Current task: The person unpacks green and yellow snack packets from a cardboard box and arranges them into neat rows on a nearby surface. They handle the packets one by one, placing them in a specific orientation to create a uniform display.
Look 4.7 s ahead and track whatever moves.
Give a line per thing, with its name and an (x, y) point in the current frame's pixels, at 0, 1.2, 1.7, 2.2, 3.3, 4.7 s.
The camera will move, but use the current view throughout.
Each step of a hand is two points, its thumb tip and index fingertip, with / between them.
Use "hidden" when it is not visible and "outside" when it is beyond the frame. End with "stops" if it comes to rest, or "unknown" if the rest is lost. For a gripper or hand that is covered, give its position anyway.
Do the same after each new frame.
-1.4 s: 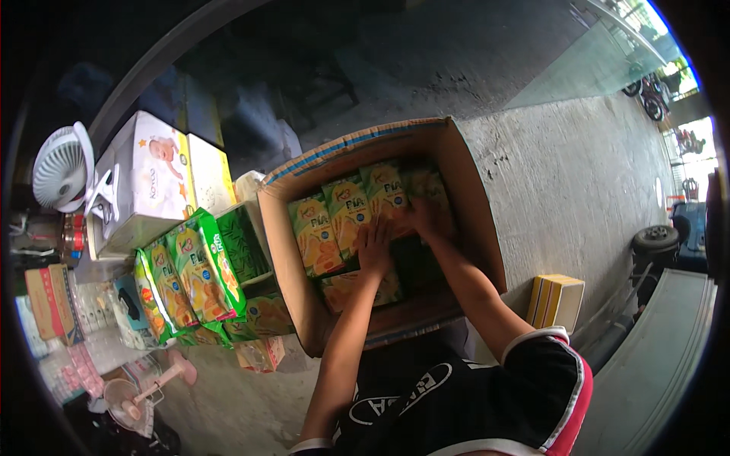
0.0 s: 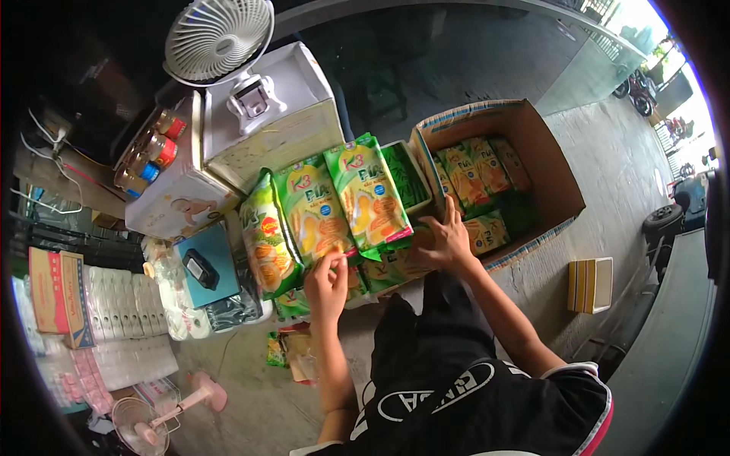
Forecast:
green and yellow Pia snack packet: (367, 194) (468, 175) (548, 201) (528, 219) (514, 217) (522, 212)
green and yellow Pia snack packet: (313, 211) (313, 211) (313, 211) (313, 211) (313, 211) (447, 191)
left hand: (343, 260)/(342, 259) (387, 278)/(379, 257) (510, 205)/(500, 211) (490, 229)/(488, 209) (502, 234)/(495, 223) (414, 261)/(420, 253)
right hand: (424, 247)/(425, 216) (465, 248)/(472, 245) (542, 218)/(545, 224) (505, 230)/(498, 208) (473, 222)/(475, 219) (472, 205)/(471, 209)

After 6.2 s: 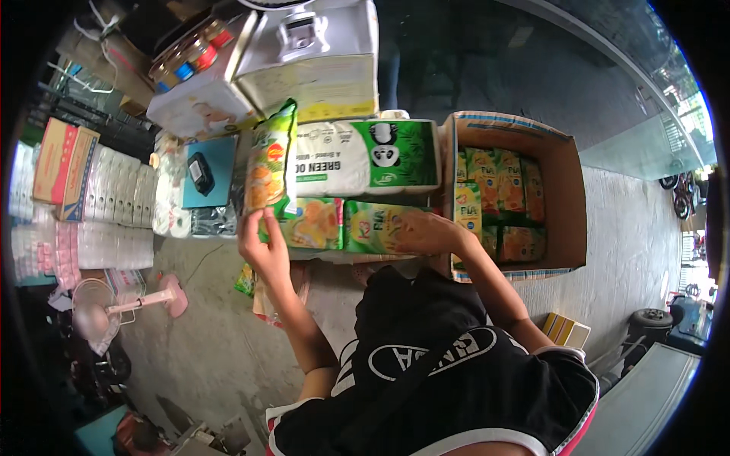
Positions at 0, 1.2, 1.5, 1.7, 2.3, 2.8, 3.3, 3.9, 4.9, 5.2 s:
green and yellow Pia snack packet: (386, 228) (385, 234) (482, 203) (517, 209) (483, 219) (495, 224) stops
green and yellow Pia snack packet: (310, 222) (310, 222) (310, 222) (310, 222) (310, 222) (304, 223) (306, 223) (321, 258) (518, 224) (516, 221)
left hand: (271, 214)/(270, 213) (365, 240)/(363, 260) (470, 212)/(452, 232) (513, 198)/(492, 213) (474, 216)/(463, 222) (346, 236)/(338, 251) (301, 239)/(310, 251) (307, 266)/(308, 277) (505, 228)/(493, 231) (504, 225)/(489, 226)
right hand: (402, 247)/(406, 240) (398, 231)/(415, 229) (501, 215)/(502, 224) (526, 209)/(524, 219) (489, 233)/(491, 231) (455, 255)/(463, 252) (337, 226)/(341, 196) (348, 272)/(357, 265) (522, 255)/(523, 255) (518, 258)/(521, 251)

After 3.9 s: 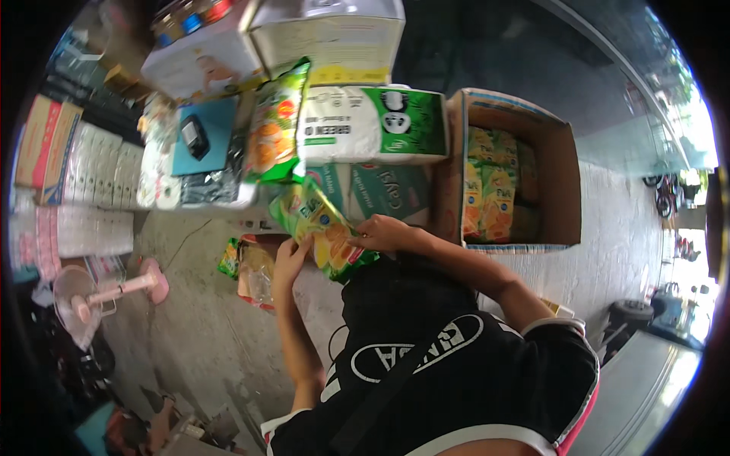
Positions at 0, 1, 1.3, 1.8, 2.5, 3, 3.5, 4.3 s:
green and yellow Pia snack packet: (323, 228) (516, 204) (514, 201) (527, 205) stops
green snack bag with orange pictures: (277, 125) (277, 125) (277, 125) (277, 125) (278, 132) (370, 131) (571, 182) (535, 206)
left hand: (307, 236)/(307, 249) (504, 207)/(492, 209) (502, 204)/(488, 205) (422, 174)/(414, 183) (249, 142)/(246, 142) (353, 157)/(315, 145) (549, 194)/(539, 175) (501, 221)/(503, 209)
right hand: (353, 242)/(361, 236) (519, 235)/(519, 235) (516, 238)/(517, 231) (514, 207)/(518, 218) (278, 183)/(304, 169) (383, 204)/(404, 150) (564, 215)/(585, 209) (523, 201)/(537, 169)

